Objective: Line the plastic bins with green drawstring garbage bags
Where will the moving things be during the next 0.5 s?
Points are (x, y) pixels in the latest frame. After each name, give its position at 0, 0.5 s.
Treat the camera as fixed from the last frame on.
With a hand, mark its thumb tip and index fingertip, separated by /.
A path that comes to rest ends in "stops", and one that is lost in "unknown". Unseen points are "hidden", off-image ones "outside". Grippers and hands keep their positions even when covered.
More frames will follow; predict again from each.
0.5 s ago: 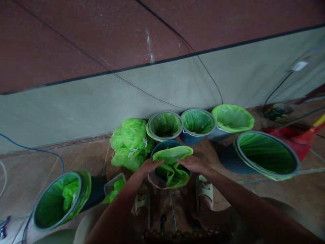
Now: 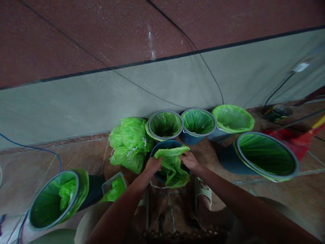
left hand: (162, 158)/(162, 163) (146, 155)/(147, 152)
right hand: (180, 157)/(180, 159) (189, 155)/(188, 153)

